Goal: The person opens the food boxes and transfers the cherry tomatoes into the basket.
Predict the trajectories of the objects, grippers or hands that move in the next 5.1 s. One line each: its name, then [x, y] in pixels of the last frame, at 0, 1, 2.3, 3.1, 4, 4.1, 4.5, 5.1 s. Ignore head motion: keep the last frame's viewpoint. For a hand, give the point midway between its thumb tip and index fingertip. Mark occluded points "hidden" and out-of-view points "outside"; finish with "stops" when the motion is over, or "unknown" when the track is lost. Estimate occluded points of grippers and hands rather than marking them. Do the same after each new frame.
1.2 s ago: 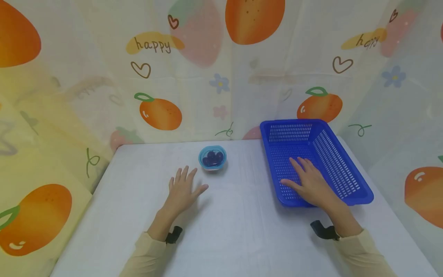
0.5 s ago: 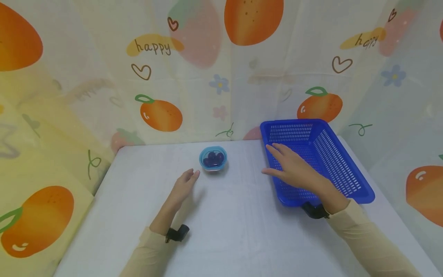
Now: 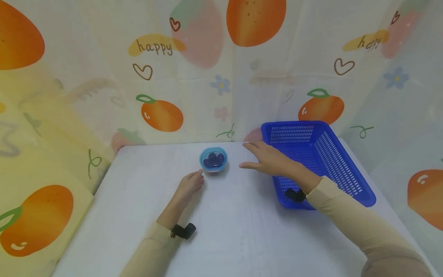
right hand: [237, 154] [213, 166] [214, 171] [213, 169] [212, 169] [212, 169] [212, 168] [214, 157]

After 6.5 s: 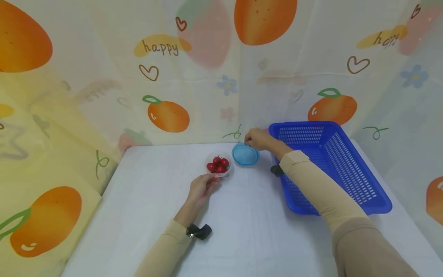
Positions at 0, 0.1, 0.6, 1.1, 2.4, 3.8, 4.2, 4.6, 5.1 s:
blue plastic lid: [245, 155] [246, 155] [246, 158] [245, 160] [246, 163] stops
right hand: [241, 144] [242, 144] [243, 146] [241, 150] [245, 154] [228, 150] [221, 153] [214, 158] [207, 164]

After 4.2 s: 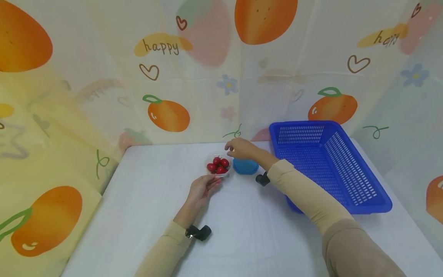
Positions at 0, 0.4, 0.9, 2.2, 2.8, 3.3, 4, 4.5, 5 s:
red cherry tomato: [210, 167] [210, 167] [210, 167] [212, 163] [223, 148] [241, 130] [275, 122] [281, 130] [281, 141]
right hand: [222, 153] [214, 157] [208, 163] [206, 163] [216, 150] [235, 133] [268, 124] [276, 135] [276, 146]

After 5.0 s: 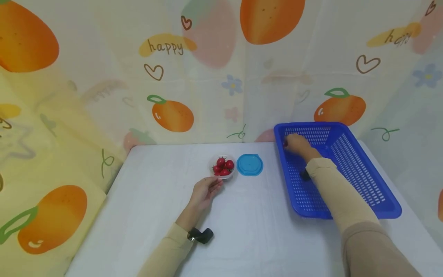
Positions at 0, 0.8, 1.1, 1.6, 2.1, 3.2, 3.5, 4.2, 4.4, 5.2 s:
red cherry tomato: [286, 142] hidden hidden [287, 151] stops
right hand: [281, 147] [280, 148] [280, 145] [284, 131] [269, 122] [224, 143] [218, 153] [215, 164] stops

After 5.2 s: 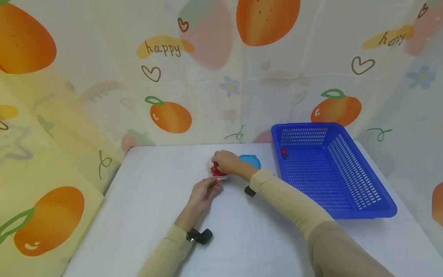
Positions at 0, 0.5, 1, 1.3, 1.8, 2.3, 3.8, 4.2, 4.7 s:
red cherry tomato: [216, 164] [222, 149] [237, 134] [248, 126] [267, 121] [285, 127] [291, 150] stops
right hand: [211, 166] [215, 151] [230, 138] [240, 131] [259, 125] [279, 130] [285, 146] [284, 132] [258, 131]

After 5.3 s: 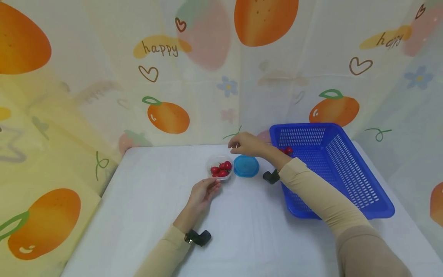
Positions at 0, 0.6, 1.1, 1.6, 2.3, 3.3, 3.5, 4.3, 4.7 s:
red cherry tomato: [222, 166] [222, 166] [218, 170] [218, 171] [220, 166] [230, 152] [236, 149] [258, 138] [274, 132]
right hand: [225, 150] [215, 168] [214, 176] [214, 177] [213, 172] [222, 157] [226, 154] [250, 141] [266, 135]

